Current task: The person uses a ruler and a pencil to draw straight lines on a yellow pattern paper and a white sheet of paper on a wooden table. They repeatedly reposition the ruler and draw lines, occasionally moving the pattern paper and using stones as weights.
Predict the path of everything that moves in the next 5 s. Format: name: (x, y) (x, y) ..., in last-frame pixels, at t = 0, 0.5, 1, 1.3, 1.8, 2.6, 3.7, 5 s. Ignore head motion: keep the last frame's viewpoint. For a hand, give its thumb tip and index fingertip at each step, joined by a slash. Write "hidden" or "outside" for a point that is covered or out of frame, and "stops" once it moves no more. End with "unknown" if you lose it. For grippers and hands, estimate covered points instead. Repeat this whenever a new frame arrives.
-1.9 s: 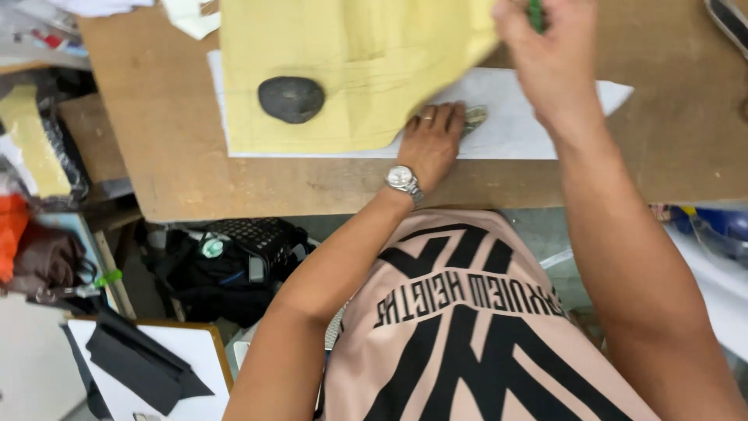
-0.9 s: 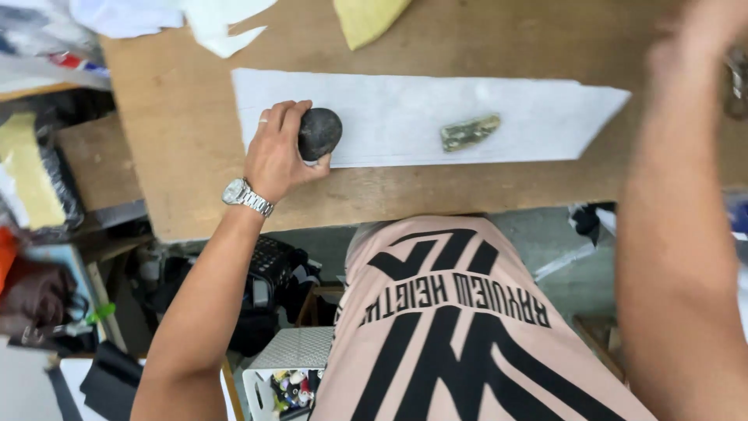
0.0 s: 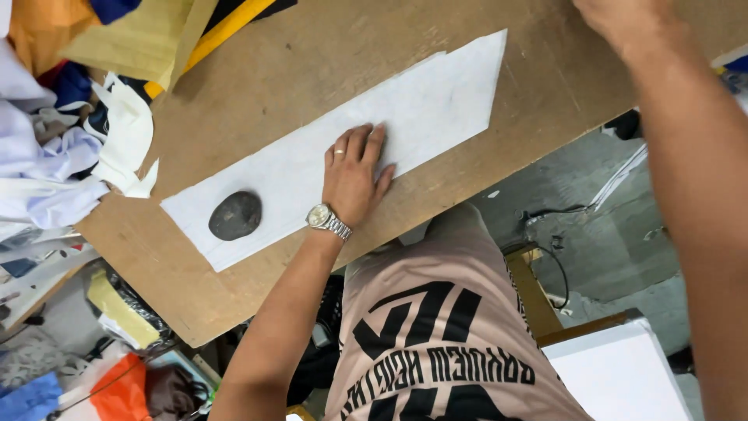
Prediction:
greenish mottled stone: (340, 157) (320, 152) (300, 164) stops
green pencil: (482, 88) (433, 92) (437, 194) (412, 239) (438, 156) (443, 113) (424, 140) (418, 147)
yellow ruler: (219, 37) (219, 37) (262, 6) (287, 27) (406, 121) (407, 140) (398, 150) (391, 157)
left hand: (390, 167)/(380, 127) (322, 173)/(321, 134) (243, 33)/(244, 2) (264, 46)/(268, 28) (397, 129)/(406, 85) (400, 144)/(420, 98) (395, 150)/(417, 106) (383, 164)/(405, 124)

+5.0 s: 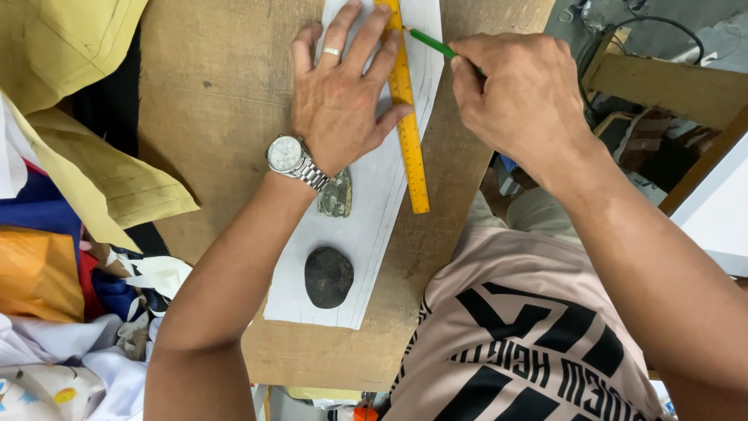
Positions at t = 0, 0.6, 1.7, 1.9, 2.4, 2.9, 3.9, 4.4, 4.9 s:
green pencil: (435, 44) (439, 74) (439, 87) (439, 87) (439, 86) (435, 99) (428, 122) (427, 125) (439, 121)
yellow ruler: (402, 94) (402, 98) (399, 113) (396, 118) (390, 120) (389, 124) (382, 135) (379, 148) (380, 148)
left hand: (410, 105)/(393, 37) (409, 110)/(394, 44) (403, 123)/(398, 60) (398, 129)/(399, 65) (391, 132)/(399, 71) (390, 134)/(399, 73) (385, 144)/(396, 83) (380, 160)/(390, 107) (381, 164)/(391, 108)
right hand: (466, 59)/(450, 47) (466, 84)/(453, 70) (467, 98)/(456, 84) (467, 93)/(457, 83) (466, 89)/(457, 80) (463, 108)/(452, 103) (454, 130)/(446, 127) (453, 134)/(445, 124) (466, 134)/(456, 122)

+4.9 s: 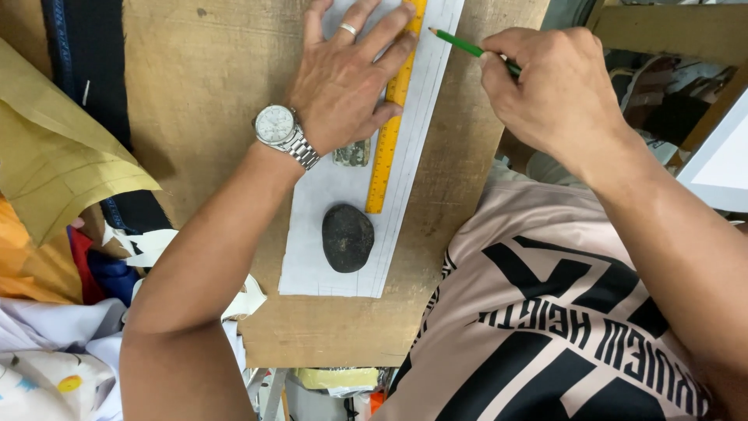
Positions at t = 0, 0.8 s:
right hand: (497, 55)/(482, 46) (486, 53)/(481, 65)

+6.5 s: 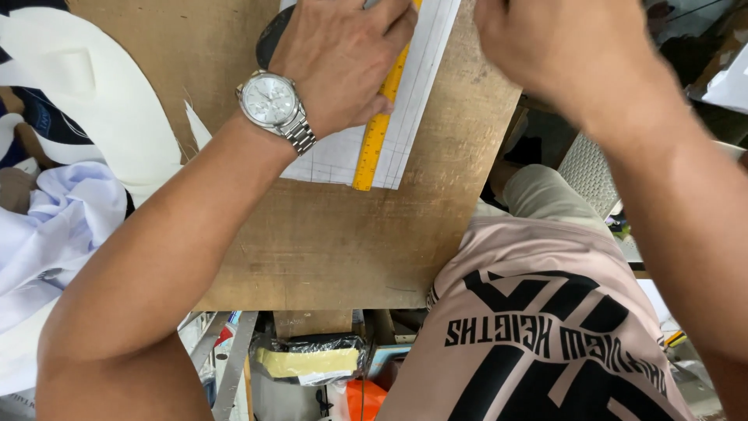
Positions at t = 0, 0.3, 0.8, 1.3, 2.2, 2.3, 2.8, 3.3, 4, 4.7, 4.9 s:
green pencil: hidden (437, 67) (435, 66) (439, 73) (532, 221) (545, 212) (651, 24) outside outside outside outside
yellow ruler: (396, 72) (394, 89) (383, 125) (381, 133) (363, 131) (360, 134) (407, 62) outside outside outside outside
left hand: (390, 104)/(394, 16) (386, 117)/(389, 46) (375, 159)/(388, 81) (377, 162)/(385, 84) (372, 191)/(349, 160) (366, 194)/(342, 169) (405, 123)/(399, 104) outside outside outside outside
right hand: (499, 4)/(504, 48) (477, 73)/(492, 109) (488, 69)/(497, 96) (480, 77)/(476, 99) (556, 238)/(543, 222) (571, 228)/(558, 213) (661, 49)/(641, 37) outside outside outside outside

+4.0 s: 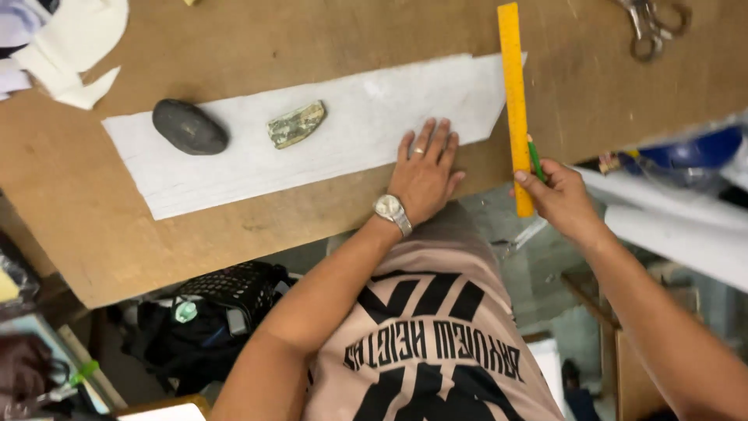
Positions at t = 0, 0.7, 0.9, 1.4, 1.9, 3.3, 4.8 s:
green pencil: (535, 160) (473, 143) (445, 148) (453, 145) (433, 151) (422, 129) (350, 242)
yellow ruler: (515, 110) (451, 98) (426, 84) (438, 99) (428, 101) (419, 108) (452, 77)
left hand: (464, 177)/(457, 138) (446, 133)/(435, 97) (409, 123)/(415, 87) (406, 127)/(453, 88) (405, 132)/(447, 84) (403, 129)/(447, 81) (411, 104)/(449, 79)
right hand: (511, 176)/(512, 177) (450, 157)/(455, 154) (436, 153)/(438, 134) (444, 165)/(449, 155) (419, 177)/(430, 166) (409, 154)/(407, 160) (361, 235)/(359, 239)

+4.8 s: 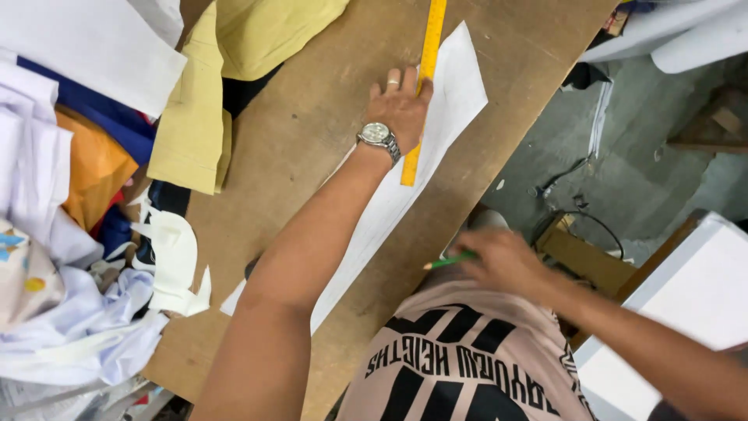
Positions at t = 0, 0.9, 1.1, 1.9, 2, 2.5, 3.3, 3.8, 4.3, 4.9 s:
green pencil: (451, 261) (465, 69) (469, 71) (483, 56) (479, 47) (430, 35) (419, 43) (423, 43) (425, 45) (408, 19)
yellow ruler: (427, 76) (391, 89) (394, 149) (459, 152) (460, 136) (443, 120) (441, 100) (441, 99) (442, 97) (409, 85)
left hand: (412, 121)/(425, 79) (412, 135)/(397, 126) (419, 154)/(413, 154) (473, 137)/(474, 141) (471, 123)/(472, 129) (454, 103)/(449, 135) (447, 72)/(436, 121) (446, 68)/(434, 125) (447, 73)/(436, 119) (460, 86)/(442, 120)
right hand: (456, 249)/(456, 254) (479, 70)/(459, 68) (481, 71)/(457, 65) (493, 54)/(468, 58) (489, 45)/(470, 56) (444, 27)/(433, 37) (443, 29)/(434, 32) (443, 27)/(439, 17) (452, 27)/(442, 22) (431, 3)/outside

